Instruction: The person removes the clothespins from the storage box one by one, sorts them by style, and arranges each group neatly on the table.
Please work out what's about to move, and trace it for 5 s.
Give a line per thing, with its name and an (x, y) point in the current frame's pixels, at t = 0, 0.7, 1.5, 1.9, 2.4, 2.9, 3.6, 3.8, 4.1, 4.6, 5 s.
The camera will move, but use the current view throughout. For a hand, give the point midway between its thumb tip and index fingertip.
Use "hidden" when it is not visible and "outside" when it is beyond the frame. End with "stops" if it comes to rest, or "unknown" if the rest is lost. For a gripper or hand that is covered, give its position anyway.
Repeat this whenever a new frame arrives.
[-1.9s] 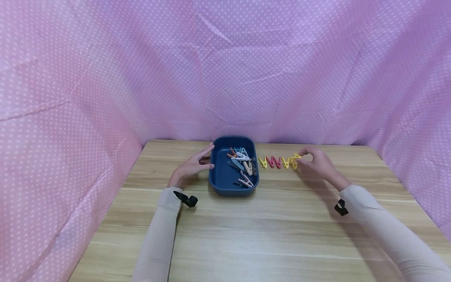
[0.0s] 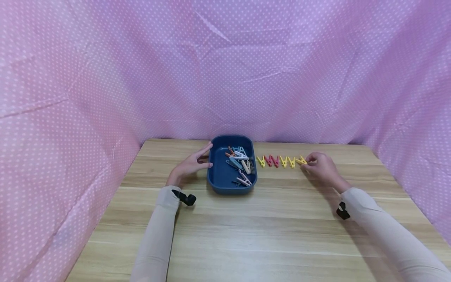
right hand: (305, 166) (304, 168) (302, 167) (302, 166) (298, 162) (283, 153) (246, 144) (239, 144) (235, 148) (235, 152) (234, 157)

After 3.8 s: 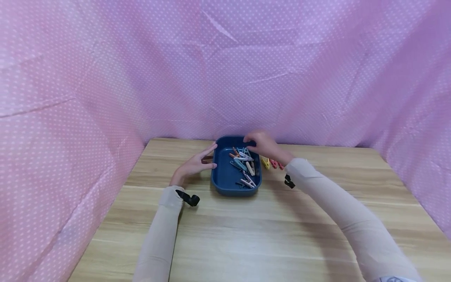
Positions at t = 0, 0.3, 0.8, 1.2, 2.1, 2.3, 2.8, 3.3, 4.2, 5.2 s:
small blue clothespin: (242, 153) (242, 153) hidden hidden hidden hidden (239, 152) (239, 152) (238, 149) (296, 148)
right hand: (244, 146) (240, 149) (239, 153) (238, 158) (237, 155) (236, 158) (237, 154) (236, 155) (237, 151) (297, 151)

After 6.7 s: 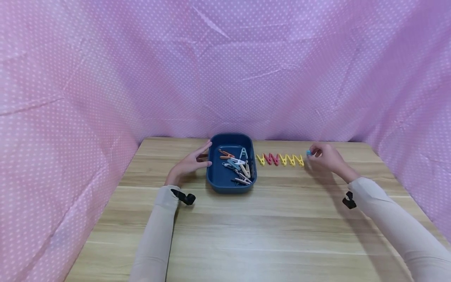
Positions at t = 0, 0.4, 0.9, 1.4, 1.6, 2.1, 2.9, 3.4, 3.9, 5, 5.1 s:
right hand: (311, 156) (310, 155) (313, 161) (312, 165) (311, 166) (310, 166) (306, 160) (291, 156) (276, 154) (244, 169) (241, 172)

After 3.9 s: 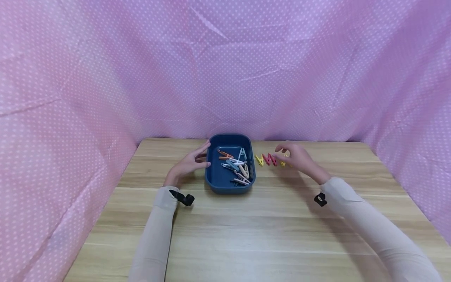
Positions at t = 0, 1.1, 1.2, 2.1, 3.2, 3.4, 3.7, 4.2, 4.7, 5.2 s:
long pale pink clothespin: (242, 180) (242, 180) (242, 180) (239, 180) (238, 177) (238, 177) (238, 176) (238, 168) (238, 166) (238, 164)
right hand: (275, 155) (242, 170) (240, 172) (235, 179) (232, 177) (232, 176) (232, 176) (231, 174) (231, 173) (232, 170)

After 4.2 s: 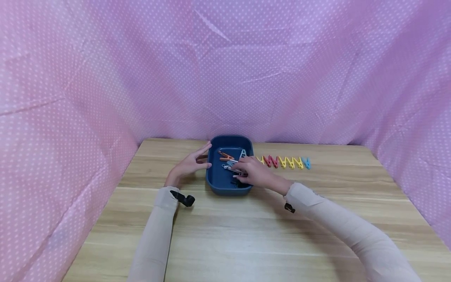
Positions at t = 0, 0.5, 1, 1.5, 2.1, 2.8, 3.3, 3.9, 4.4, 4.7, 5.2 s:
long pale pink clothespin: (239, 169) (239, 167) (239, 166) (247, 157) (265, 166) (270, 175) (267, 179) (264, 177) (263, 176) (264, 180) (264, 180)
right hand: (232, 175) (232, 174) (234, 171) (245, 158) (262, 168) (265, 178) (265, 183) (262, 179) (261, 176) (261, 171) (250, 165)

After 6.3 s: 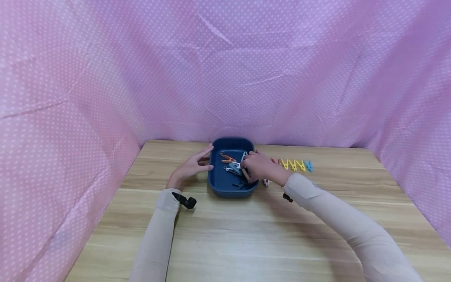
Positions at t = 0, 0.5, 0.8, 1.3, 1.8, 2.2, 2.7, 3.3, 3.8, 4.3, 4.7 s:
long beige clothespin: (247, 175) (247, 175) (247, 175) (247, 175) (246, 173) (246, 173) (247, 172) (246, 167) (254, 160) (270, 168) (277, 177)
right hand: (243, 177) (243, 175) (242, 175) (243, 177) (242, 176) (242, 175) (245, 172) (248, 168) (259, 160) (275, 167) (281, 174)

